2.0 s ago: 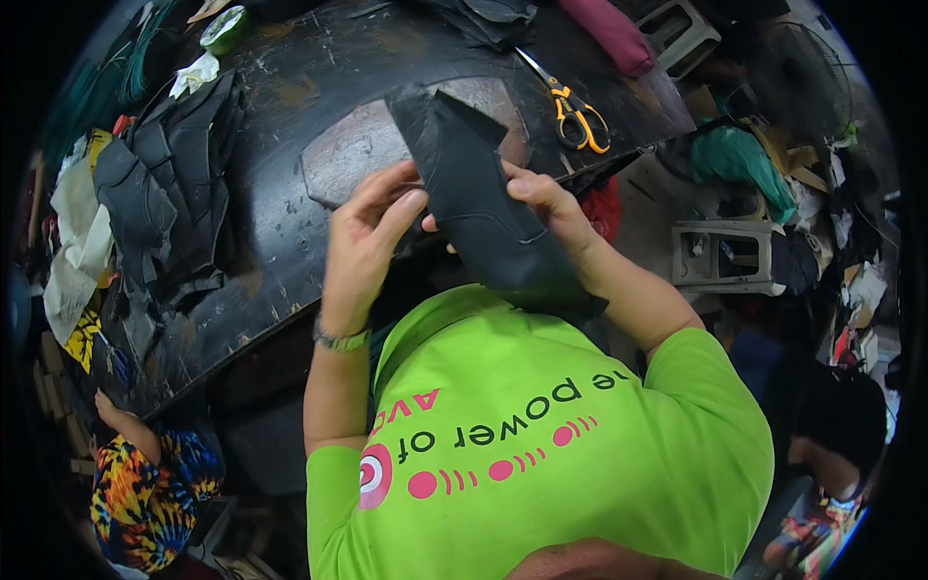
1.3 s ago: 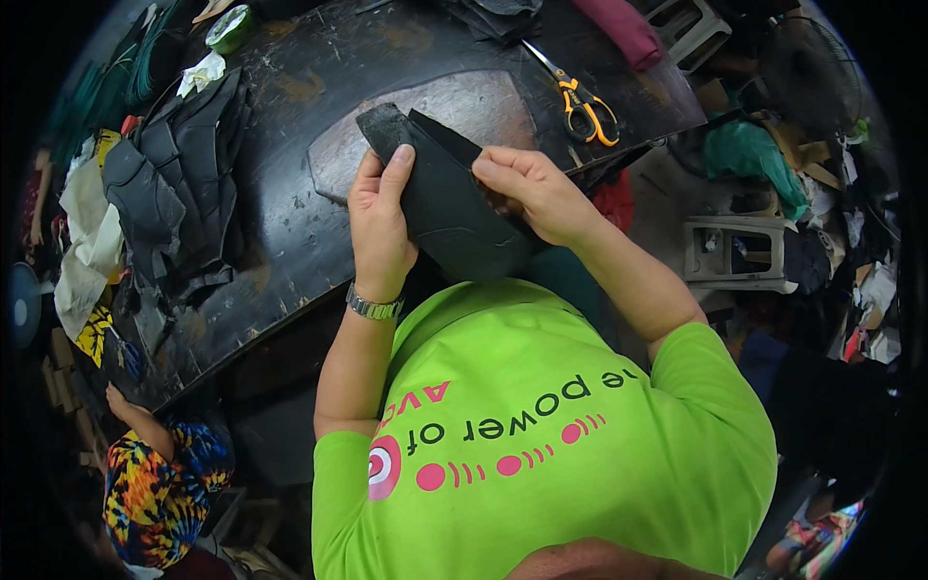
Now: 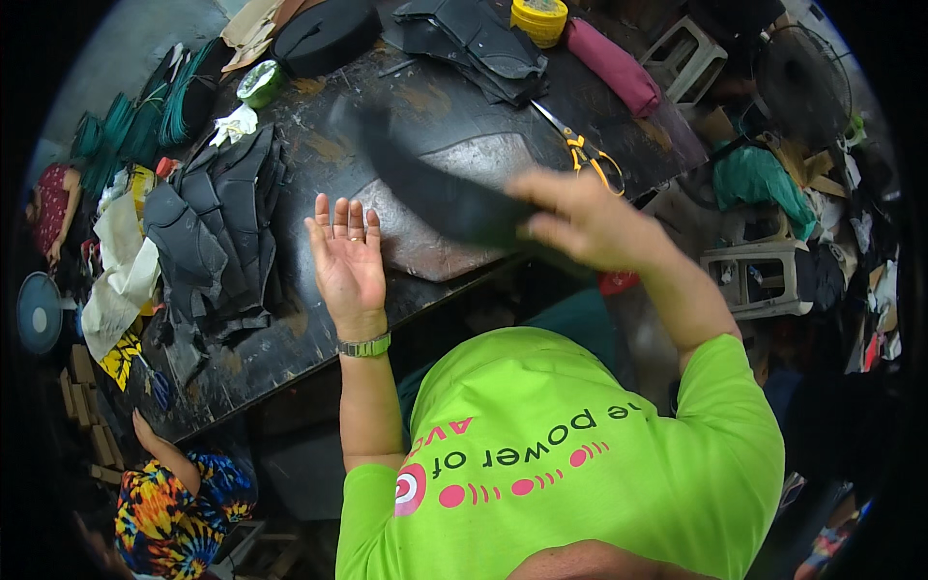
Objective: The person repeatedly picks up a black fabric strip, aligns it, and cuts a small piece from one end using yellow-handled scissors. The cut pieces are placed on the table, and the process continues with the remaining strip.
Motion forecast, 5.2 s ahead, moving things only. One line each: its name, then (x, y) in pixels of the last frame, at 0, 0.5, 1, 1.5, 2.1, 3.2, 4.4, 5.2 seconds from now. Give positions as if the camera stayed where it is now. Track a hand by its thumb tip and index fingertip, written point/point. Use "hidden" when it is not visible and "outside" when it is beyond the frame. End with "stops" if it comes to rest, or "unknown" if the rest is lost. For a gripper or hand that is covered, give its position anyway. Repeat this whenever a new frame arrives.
black fabric strip: (450, 200) (459, 36) (452, 42) hidden hidden hidden hidden hidden
black fabric strip: hidden (173, 244) (181, 227) (463, 257) (431, 195) (449, 226) (410, 200) (400, 207)
left hand: (309, 221)/(325, 200) (232, 248)/(230, 237) (176, 216)/(141, 221) (384, 301)/(388, 266) (449, 272)/(478, 270) (462, 264)/(473, 248) (463, 265)/(466, 248) (459, 266)/(461, 256)
right hand: (530, 233)/(508, 194) (490, 30)/outside (494, 195)/(484, 164) (542, 187)/(525, 179) (501, 269)/(478, 259) (497, 278)/(498, 263) (483, 255)/(488, 245) (492, 275)/(491, 262)

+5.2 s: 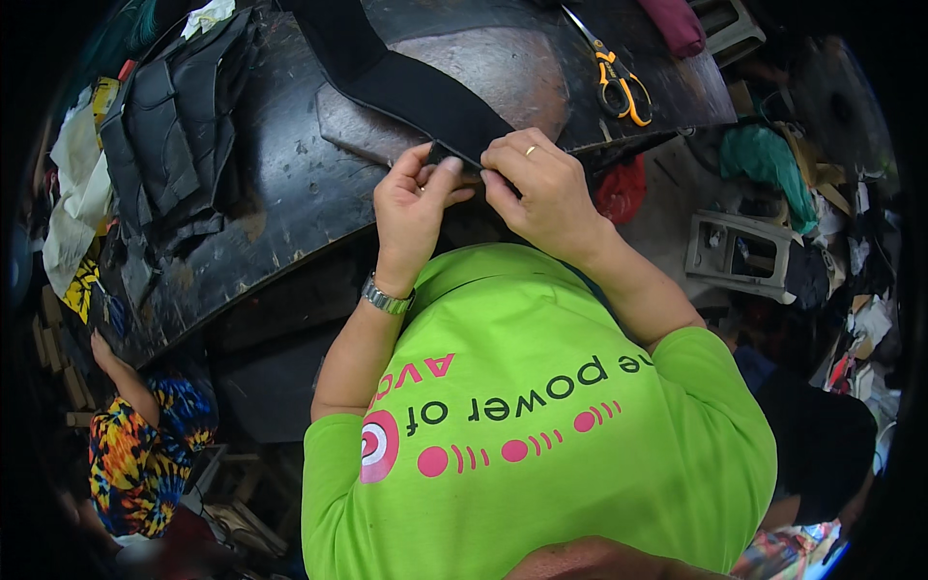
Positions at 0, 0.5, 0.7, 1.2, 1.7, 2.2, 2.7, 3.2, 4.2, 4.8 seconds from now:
black fabric strip: (389, 80) (387, 77) (384, 79) (383, 78) (384, 76) (371, 68) (357, 55) (391, 48) (395, 54) (409, 54)
yellow-handled scissors: (610, 68) (610, 68) (610, 68) (610, 68) (610, 68) (598, 64) (596, 109) (514, 205) stops
left hand: (450, 162)/(454, 151) (453, 164)/(453, 155) (456, 167)/(456, 151) (460, 173)/(457, 153) (442, 159)/(448, 150) (404, 142)/(416, 124) (373, 116)/(385, 97) (402, 111)/(416, 94) (411, 127)/(421, 108) (411, 128)/(436, 117)
right hand: (491, 176)/(493, 161) (484, 182)/(493, 160) (487, 173)/(488, 156) (470, 165)/(475, 152) (469, 151)/(469, 143) (607, 92)/(622, 83) (620, 153)/(598, 137) (588, 229)/(498, 237) (575, 218)/(531, 251) (569, 210)/(507, 231)

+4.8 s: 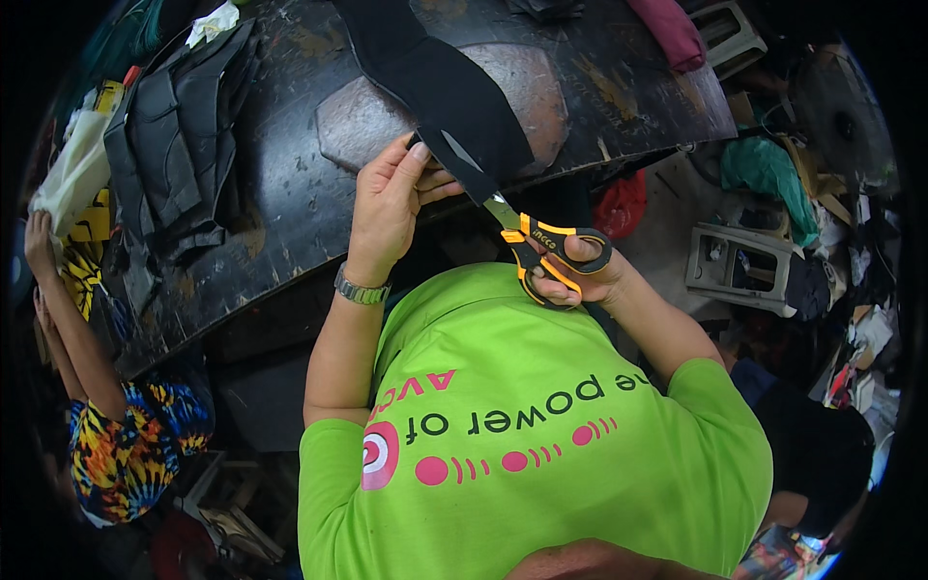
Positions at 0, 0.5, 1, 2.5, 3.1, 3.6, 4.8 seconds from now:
black fabric strip: (418, 70) (415, 71) (415, 73) (453, 96) (486, 182) (516, 244) (519, 262)
yellow-handled scissors: (525, 232) (520, 236) (520, 233) (641, 96) stops
left hand: (418, 146)/(444, 135) (411, 152)/(439, 140) (417, 158)/(444, 144) (501, 218)/(516, 225) (413, 126)/(396, 103) (412, 148)/(412, 125) (415, 167)/(420, 165)
right hand: (575, 232)/(512, 251) (567, 243)/(509, 256) (571, 231)/(519, 260) (514, 81)/(527, 40) (477, 134)/(486, 86) (430, 130)/(447, 135) (438, 179)/(466, 174)

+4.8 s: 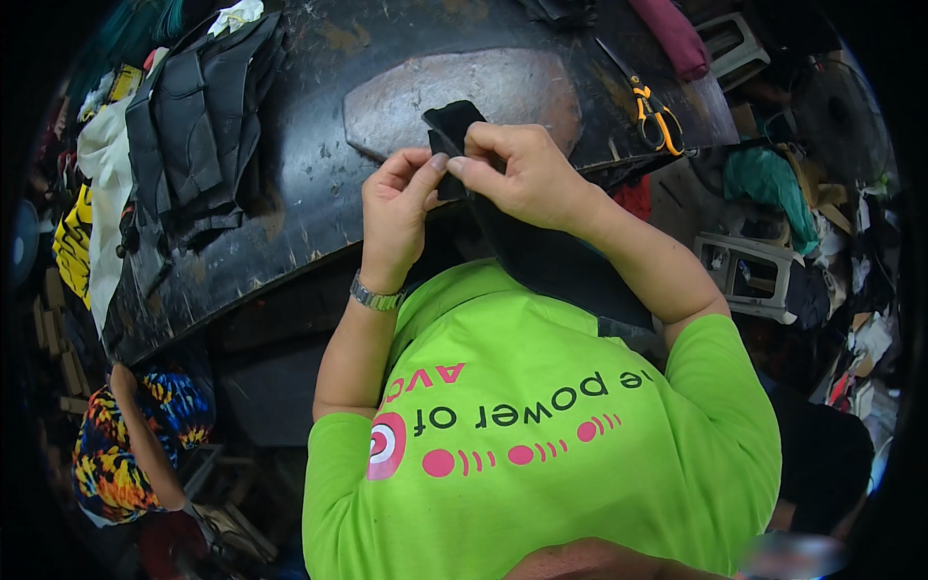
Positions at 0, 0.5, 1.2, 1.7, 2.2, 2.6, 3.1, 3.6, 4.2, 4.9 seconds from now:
black fabric strip: (534, 249) (532, 216) (520, 147) (522, 141) (521, 131) (523, 129) (528, 132) (516, 132) (523, 142) (523, 147)
yellow-handled scissors: (645, 99) (645, 99) (643, 95) (681, 102) (542, 235) (538, 227) (531, 218) (520, 213) (520, 206) (514, 194)
left hand: (437, 157)/(442, 156) (447, 161)/(452, 158) (394, 135)/(395, 123) (391, 129)/(392, 116) (400, 127)/(401, 116) (398, 127)/(399, 114) (405, 131)/(411, 114) (406, 136)/(414, 118) (416, 145)/(430, 126) (435, 154)/(457, 132)
right hand: (460, 167)/(486, 165) (523, 47)/(519, 76) (647, 121)/(661, 118) (689, 121)/(684, 116) (586, 260)/(542, 273) (582, 248)/(552, 273) (580, 229)/(544, 263) (569, 229)/(524, 249) (570, 221)/(530, 247) (565, 207)/(510, 224)

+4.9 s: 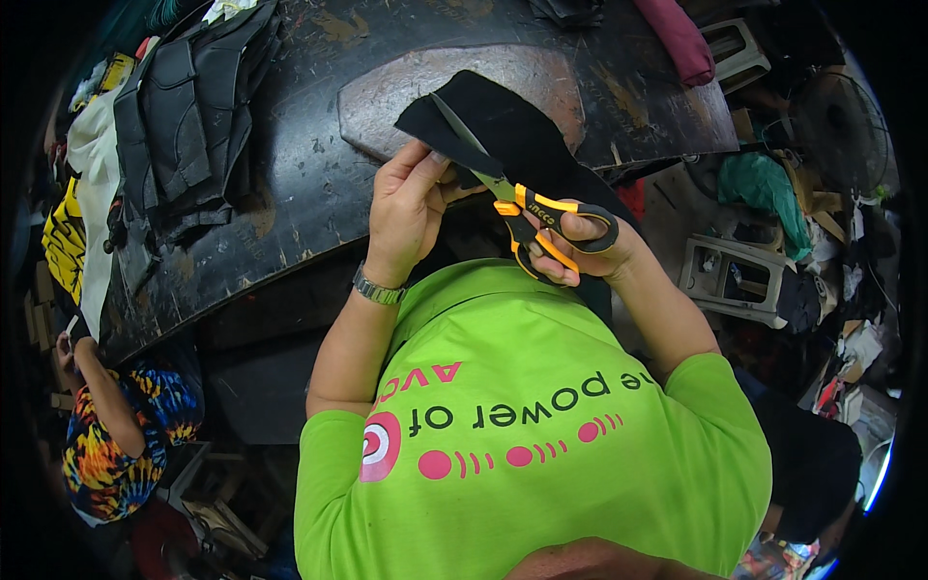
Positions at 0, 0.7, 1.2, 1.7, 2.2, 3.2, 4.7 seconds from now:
black fabric strip: (534, 157) (539, 158) (536, 176) (562, 165) outside outside hidden
black fabric strip: hidden hidden hidden hidden hidden (119, 44) (387, 60)
yellow-handled scissors: (516, 200) (499, 181) (644, 106) stops
small black fabric offcut: hidden (421, 128) (394, 81) (394, 81) (394, 81) hidden hidden
left hand: (434, 153)/(458, 131) (438, 154)/(454, 142) (427, 142)/(444, 137) (375, 126)/(390, 86) (298, 119)/(313, 103) (170, 84)/(127, 75) (426, 159)/(441, 145)
right hand: (566, 214)/(508, 227) (553, 182)/(527, 226) (649, 137)/(665, 135) (614, 253)/(512, 171) outside (368, 164)/(338, 195) (482, 171)/(485, 158)

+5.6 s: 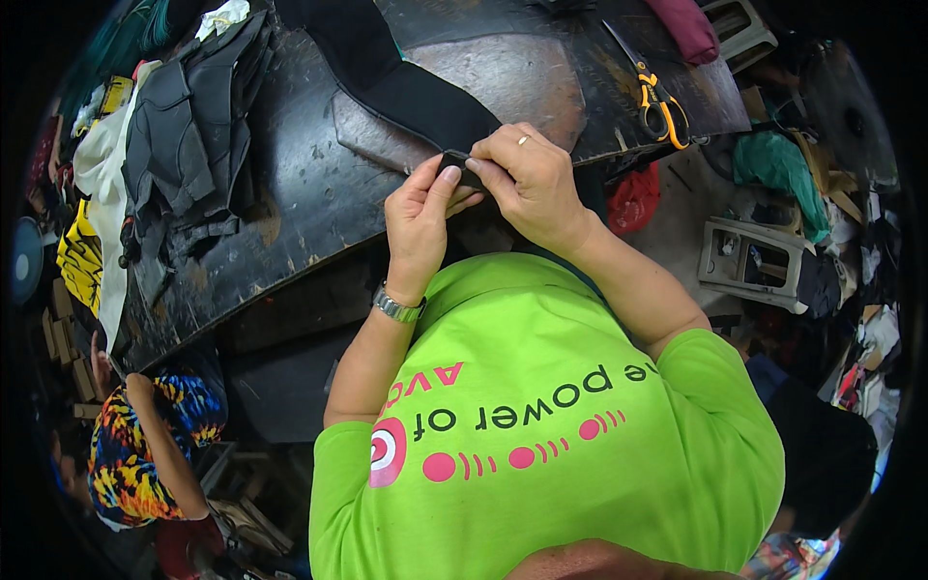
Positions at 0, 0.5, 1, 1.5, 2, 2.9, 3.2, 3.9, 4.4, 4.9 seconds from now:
black fabric strip: (389, 84) (385, 82) (394, 78) (396, 67) (413, 54) (428, 63) (430, 63) (439, 63) (440, 66) (451, 73)
yellow-handled scissors: (651, 87) (651, 87) (651, 82) (653, 105) (565, 240) (556, 231) (559, 235) (554, 219) (552, 222) (558, 230)
left hand: (451, 169)/(458, 154) (459, 171)/(458, 151) (433, 159)/(440, 137) (425, 134)/(434, 118) (433, 123)/(446, 104) (443, 136)/(456, 112) (441, 139)/(458, 118) (443, 143)/(465, 125) (446, 146)/(468, 132) (451, 148)/(470, 133)
right hand: (480, 163)/(485, 157) (508, 189)/(513, 177) (662, 111)/(676, 105) (667, 139)/(657, 129) (626, 265)/(550, 258) (606, 239)/(560, 260) (606, 243)/(564, 261) (610, 222)/(537, 231) (607, 227)/(540, 239) (602, 239)/(547, 246)

